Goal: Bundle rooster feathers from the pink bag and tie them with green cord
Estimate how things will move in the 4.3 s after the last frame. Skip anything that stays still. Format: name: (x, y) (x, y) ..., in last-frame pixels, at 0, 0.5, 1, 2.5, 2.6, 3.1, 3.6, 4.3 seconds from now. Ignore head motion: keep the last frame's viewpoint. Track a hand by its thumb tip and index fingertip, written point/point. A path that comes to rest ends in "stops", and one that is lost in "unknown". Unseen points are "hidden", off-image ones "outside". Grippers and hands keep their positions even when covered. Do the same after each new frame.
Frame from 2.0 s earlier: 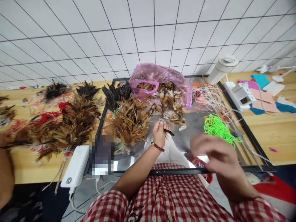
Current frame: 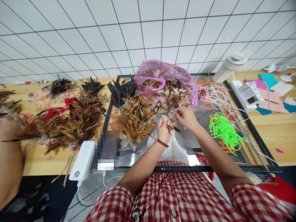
small bundle of brown and dark feathers: (172, 127) (170, 126) (173, 126) (188, 127) (184, 130) (173, 135) (169, 125) (176, 122)
left hand: (166, 114)/(167, 121) (171, 115)/(169, 119) (173, 117)/(172, 122) (180, 119)/(179, 116) (185, 121)/(186, 117) (178, 123)/(176, 129) (168, 110)/(168, 116) (175, 114)/(175, 117)
right hand: (176, 113)/(175, 114) (171, 121)/(172, 119) (174, 121)/(175, 117) (192, 115)/(194, 116) (185, 119)/(187, 120) (177, 121)/(177, 122) (177, 115)/(176, 117) (174, 117)/(180, 117)

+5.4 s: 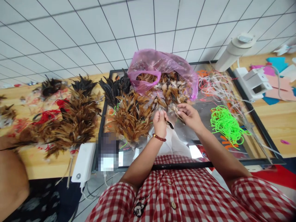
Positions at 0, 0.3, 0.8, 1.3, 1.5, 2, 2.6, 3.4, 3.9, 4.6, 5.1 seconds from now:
small bundle of brown and dark feathers: (168, 123) (171, 121) (168, 121) (171, 120) (173, 122) (176, 127) (167, 123) (166, 122) (166, 122) (169, 122) hidden
light brown feather: hidden hidden hidden hidden hidden hidden hidden hidden (158, 106) (156, 101) (144, 125)
left hand: (163, 108)/(165, 114) (170, 111)/(171, 114) (165, 110)/(168, 112) (171, 111)/(172, 113) (174, 112)/(175, 113) (179, 117)/(177, 123) (162, 109)/(163, 115) (157, 108)/(161, 115) (158, 109)/(161, 116) (168, 112)/(170, 119) (157, 112)/(161, 113)
right hand: (176, 112)/(177, 108) (173, 115)/(174, 114) (178, 111)/(176, 110) (173, 117)/(175, 120) (172, 117)/(176, 121) (177, 117)/(174, 116) (180, 111)/(179, 110) (170, 107)/(171, 108) (163, 105)/(168, 105) (164, 101)/(158, 104) (148, 123)/(145, 123)

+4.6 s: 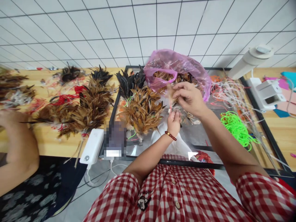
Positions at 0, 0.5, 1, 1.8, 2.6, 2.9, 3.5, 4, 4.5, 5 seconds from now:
small bundle of brown and dark feathers: (179, 120) hidden hidden (175, 117) (170, 115) (169, 116) (172, 116) (175, 118) (179, 121) (182, 128)
light brown feather: (171, 97) (153, 120) hidden hidden hidden hidden hidden hidden hidden hidden
left hand: (179, 110)/(180, 117) (169, 109)/(171, 111) (168, 108)/(172, 113) (173, 105)/(174, 111) (162, 103)/(165, 108) (162, 103)/(165, 109) (168, 105)/(171, 108) (171, 106)/(172, 112) unknown
right hand: (179, 98)/(172, 100) (158, 118)/(155, 118) (171, 115)/(165, 113) (180, 108)/(180, 108) (171, 144)/(170, 146) (176, 100)/(174, 100) (176, 112)/(176, 114) (176, 115)/(176, 116) (180, 109)/(180, 110) (189, 118)/(187, 117)

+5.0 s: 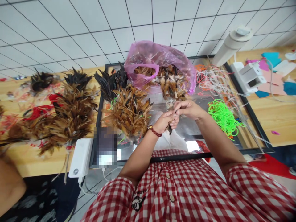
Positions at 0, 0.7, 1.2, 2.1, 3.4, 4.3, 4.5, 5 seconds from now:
small bundle of brown and dark feathers: (170, 125) (187, 115) (177, 121) (181, 106) (178, 116) (188, 100) (184, 108) (179, 115)
left hand: (180, 114)/(175, 120) (188, 109)/(191, 107) (185, 106)/(182, 114) (174, 108)/(173, 115) (182, 109)/(182, 112) unknown
right hand: (175, 115)/(174, 113) (187, 108)/(187, 107) (189, 108)/(180, 102) (193, 95)/(192, 98) (181, 112)/(180, 109) (203, 93)/(197, 95) (191, 105)/(187, 103) (189, 106)/(183, 100)

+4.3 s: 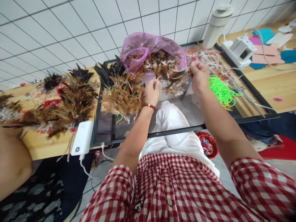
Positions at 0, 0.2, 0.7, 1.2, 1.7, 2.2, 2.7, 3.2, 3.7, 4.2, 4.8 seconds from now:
small bundle of brown and dark feathers: (178, 75) (174, 80) (170, 89) (164, 88) (164, 88) (167, 90) (170, 94) (169, 98) (170, 98) (169, 98) (177, 103)
length of green cord: hidden hidden hidden hidden hidden hidden hidden (214, 64) (221, 71) (230, 72) (185, 87)
right hand: (189, 62)/(186, 69) (177, 72)/(176, 75) (176, 72)/(172, 74) (166, 83)/(169, 80) (172, 77)/(174, 81) (173, 74)/(173, 78) (196, 68)/(196, 67) (216, 57)/(213, 58) (232, 62)/(230, 62) (235, 58)/(237, 58) (180, 80)/(185, 83)

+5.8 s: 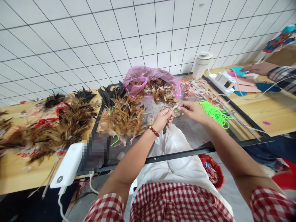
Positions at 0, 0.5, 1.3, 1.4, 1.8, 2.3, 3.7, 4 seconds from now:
small bundle of brown and dark feathers: (168, 121) (169, 123) (172, 122) (169, 119) (175, 123) (167, 122) (168, 120) (166, 119)
length of green cord: (176, 108) (174, 109) (178, 114) (174, 113) (179, 119) (170, 111) (170, 110) (175, 113)
left hand: (175, 110)/(172, 116) (178, 112)/(175, 117) (180, 115)/(176, 121) (176, 110)/(173, 117) (180, 122)/(177, 126) (170, 106)/(171, 115) (175, 109)/(173, 116) (173, 106)/(170, 115)
right hand: (175, 110)/(178, 112) (173, 111)/(173, 112) (176, 112)/(177, 115) (174, 114)/(175, 117) (175, 115)/(177, 117) (173, 115)/(169, 108) (173, 113)/(174, 112) (175, 110)/(172, 110)

